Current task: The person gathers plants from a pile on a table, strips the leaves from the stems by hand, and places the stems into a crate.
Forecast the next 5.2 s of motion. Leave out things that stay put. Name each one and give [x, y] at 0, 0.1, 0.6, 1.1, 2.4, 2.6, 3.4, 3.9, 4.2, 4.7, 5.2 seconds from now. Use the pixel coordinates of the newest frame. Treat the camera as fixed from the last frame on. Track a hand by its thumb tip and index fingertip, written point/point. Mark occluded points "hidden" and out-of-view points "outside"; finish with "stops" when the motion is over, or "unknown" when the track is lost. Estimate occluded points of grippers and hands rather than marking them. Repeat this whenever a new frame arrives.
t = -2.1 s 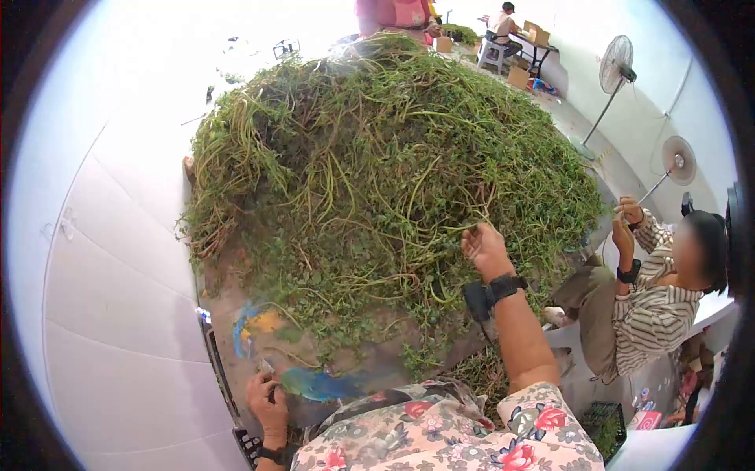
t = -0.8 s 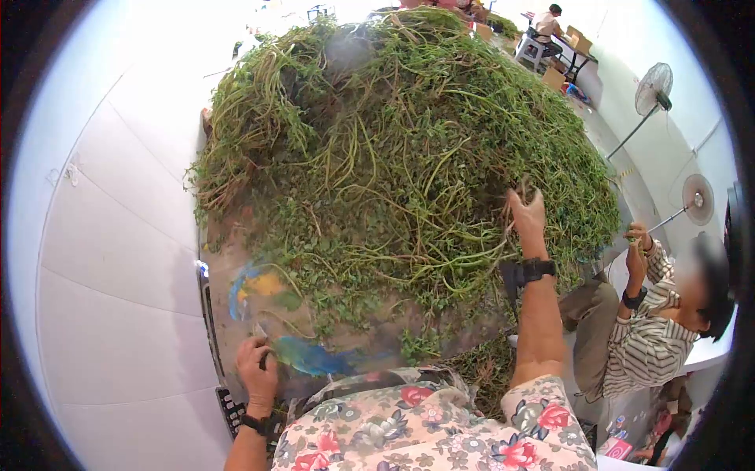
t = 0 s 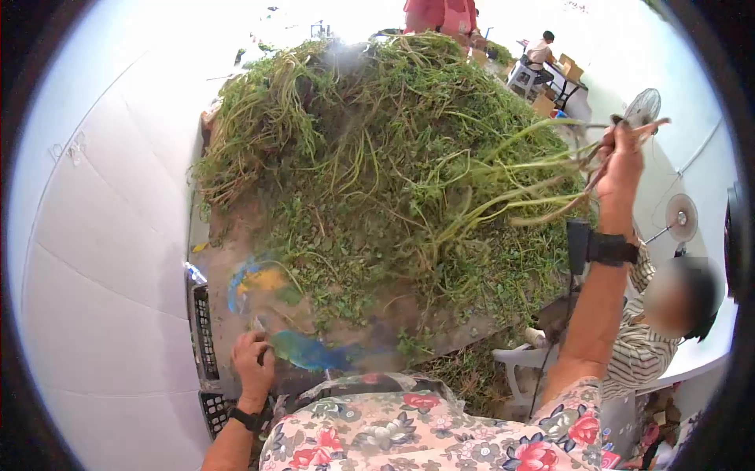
branching plant with reddish root stalk: [537, 186] [559, 176] [503, 128] [354, 269] [380, 273] [388, 272] [398, 273] [402, 269] [399, 260] [407, 260] [405, 269]
bunch of green stems: hidden hidden hidden hidden hidden hidden hidden [361, 269] [324, 242] [349, 260] [361, 265]
left hand: [270, 352]/[267, 348] [271, 353]/[268, 349] [268, 352]/[267, 347] [319, 350]/[323, 338] [337, 251]/[334, 249] [347, 262]/[345, 256] [383, 274]/[389, 269] [377, 259]/[376, 260] [339, 231]/[341, 231] [366, 263]/[363, 258] [374, 272]/[375, 265]
right hand: [620, 124]/[614, 127] [660, 114]/[654, 112] [645, 83]/[627, 66] [395, 248]/[387, 246] [424, 248]/[408, 248] [443, 241]/[425, 237] [425, 238]/[405, 246] [423, 230]/[411, 235] [420, 228]/[411, 230] [460, 227]/[445, 227] [458, 232]/[441, 231]

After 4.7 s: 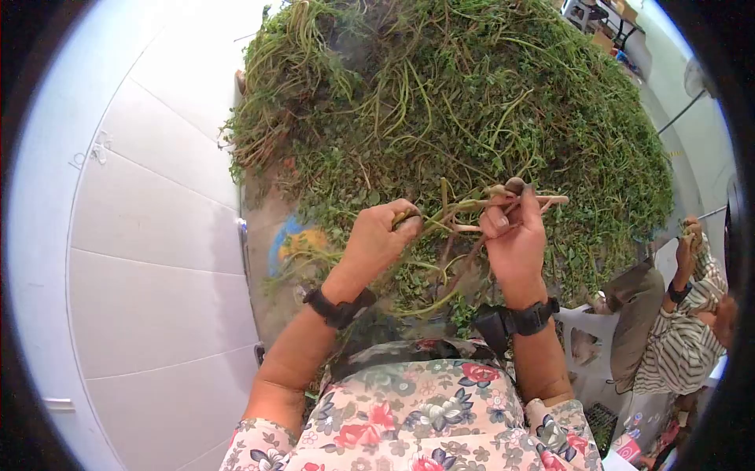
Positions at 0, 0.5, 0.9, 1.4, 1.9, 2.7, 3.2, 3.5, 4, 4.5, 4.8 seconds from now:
branching plant with reddish root stalk: [466, 224] [464, 235] [462, 244] [460, 237] [461, 231] [458, 230] [432, 222] [500, 209] [500, 214] stops
bunch of green stems: [395, 221] [410, 228] [414, 234] [405, 255] [383, 224] [403, 247] [393, 212] [344, 248] [395, 226] [410, 234] [444, 299]
left hand: [416, 226]/[413, 219] [427, 236]/[428, 228] [429, 244]/[434, 229] [426, 244]/[432, 231] [412, 225]/[412, 219] [423, 242]/[425, 237] [410, 200]/[408, 203] [363, 186]/[372, 186] [433, 207]/[434, 206] [434, 229]/[433, 231] [472, 303]/[481, 289]
right hand: [534, 186]/[515, 185] [531, 191]/[510, 190] [513, 195]/[489, 201] [502, 189]/[479, 194] [520, 195]/[506, 199] [510, 190]/[491, 193] [443, 211]/[419, 222] [564, 185]/[547, 182] [561, 183]/[550, 184] [557, 171]/[537, 167] [543, 172]/[525, 171]

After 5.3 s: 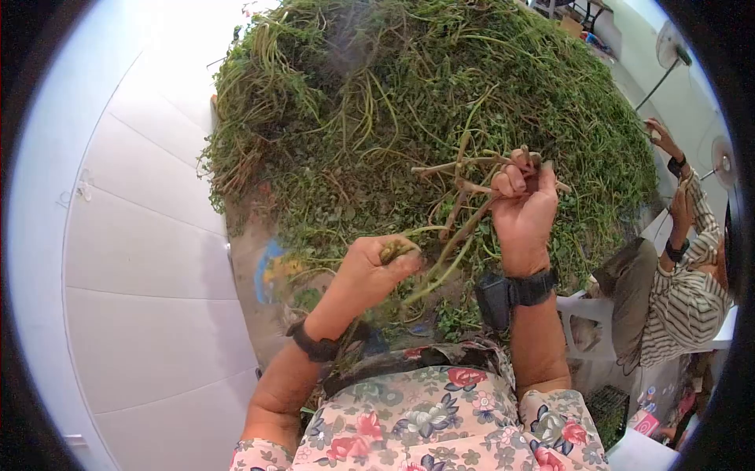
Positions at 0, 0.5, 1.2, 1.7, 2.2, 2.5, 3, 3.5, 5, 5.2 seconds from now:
branching plant with reddish root stalk: [472, 198] [451, 204] [475, 196] [536, 175] [530, 212] stops
bunch of green stems: [389, 254] [391, 232] [388, 252] [323, 242] [357, 324] [322, 303] [569, 156] [343, 265] [362, 219] [368, 224]
left hand: [415, 258]/[415, 260] [434, 234]/[441, 231] [416, 257]/[425, 244] [344, 226]/[354, 227] [422, 295]/[400, 255] [366, 287]/[363, 244] [310, 270]/[321, 257] [362, 275]/[389, 258] [302, 212]/[317, 227] [311, 216]/[331, 230]
right hand: [547, 161]/[531, 161] [519, 168]/[498, 159] [498, 181]/[484, 181] [567, 186]/[553, 181] [407, 324]/[398, 250] [350, 312]/[329, 273] [629, 121]/[616, 125] [357, 315]/[355, 321] [448, 234]/[444, 211] [418, 238]/[415, 216]

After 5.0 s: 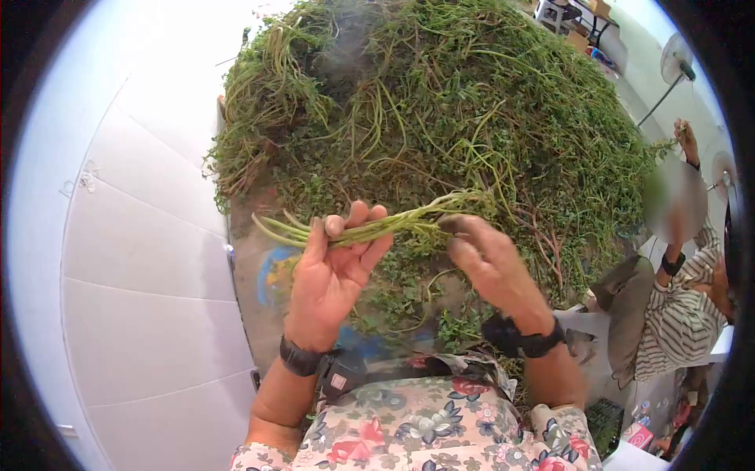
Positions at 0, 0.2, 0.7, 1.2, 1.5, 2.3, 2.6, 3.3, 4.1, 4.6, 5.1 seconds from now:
bunch of green stems: [372, 228] [377, 234] [368, 243] [359, 244] [354, 250] [378, 245] [358, 239] [353, 262] [333, 247] [315, 257] [317, 256]
left hand: [313, 219]/[328, 234] [322, 223]/[342, 239] [340, 224]/[374, 238] [346, 228]/[381, 237] [346, 232]/[372, 258] [328, 225]/[347, 253] [306, 216]/[323, 243] [286, 216]/[308, 258] [267, 201]/[287, 244] [241, 212]/[259, 257] [248, 211]/[262, 249]
right hand: [454, 247]/[450, 224] [425, 249]/[422, 228] [431, 259]/[432, 239] [425, 257]/[424, 240] [433, 255]/[438, 249] [516, 195]/[514, 203] [499, 210]/[493, 208] [491, 231]/[489, 213] [450, 262]/[443, 247] [508, 188]/[495, 193] [414, 280]/[395, 260]

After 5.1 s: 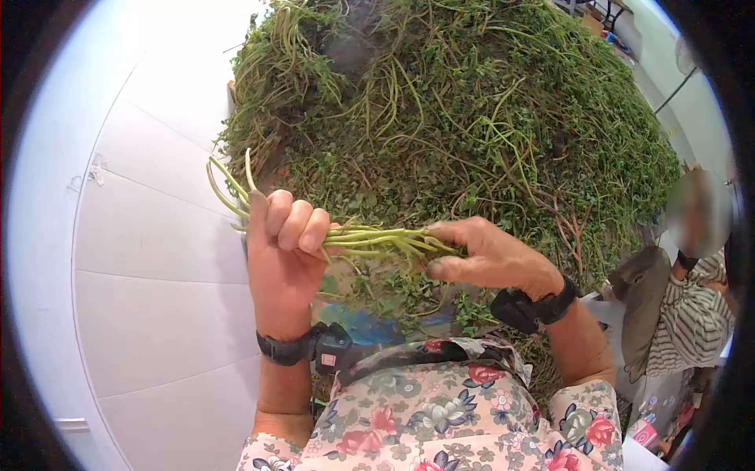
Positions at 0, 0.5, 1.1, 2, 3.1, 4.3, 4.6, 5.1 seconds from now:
branching plant with reddish root stalk: [557, 218] [557, 218] [557, 218] [557, 218] [562, 196] [618, 209] [585, 216] [576, 204]
bunch of green stems: [330, 238] [330, 234] [313, 245] [332, 276] [295, 266] [290, 264] [297, 264] [290, 271]
thin forked green stem: hidden hidden hidden hidden [535, 145] [643, 171] [612, 177] [603, 173]
left hand: [256, 192]/[271, 232] [264, 186]/[278, 225] [248, 197]/[276, 249] [252, 218]/[272, 265] [285, 234]/[301, 243] [275, 236]/[288, 242] [281, 238]/[294, 244] [274, 243]/[286, 246]
right hand: [434, 263]/[414, 241] [450, 272]/[446, 264] [525, 190]/[524, 196] [528, 191]/[525, 183] [576, 206]/[579, 197] [625, 210]/[618, 199] [625, 209]/[617, 205] [571, 213]/[565, 212]

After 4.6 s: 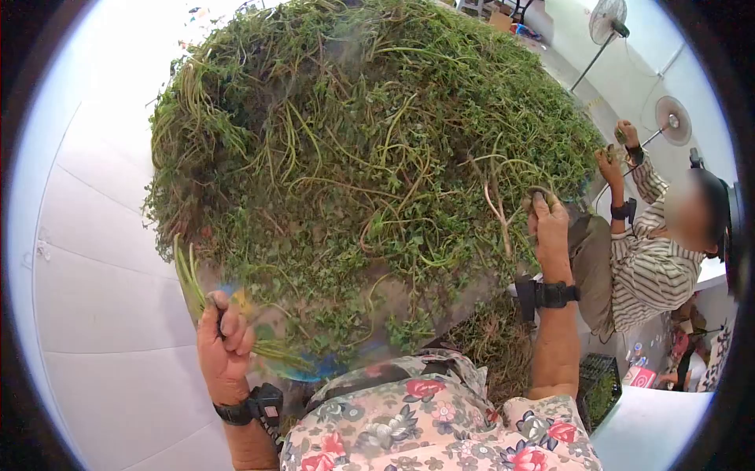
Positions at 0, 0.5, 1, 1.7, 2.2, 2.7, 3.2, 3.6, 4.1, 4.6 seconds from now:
branching plant with reddish root stalk: [498, 212] [484, 204] [482, 209] [482, 209] [482, 209] [482, 209] [404, 300] [367, 322] stops
bunch of green stems: [224, 320] [221, 327] [232, 367] [241, 368] stops
left hand: [206, 299]/[217, 303] [202, 305]/[212, 306] [202, 345]/[208, 347] [219, 346]/[224, 351] stops
right hand: [538, 194]/[529, 193] [479, 214]/[474, 214] [399, 235]/[400, 216] [456, 176]/[456, 168] [455, 228]/[446, 212] [441, 269]/[428, 246] [406, 272]/[390, 250] [368, 288]/[349, 273] [318, 250]/[308, 237] [291, 227]/[279, 212]

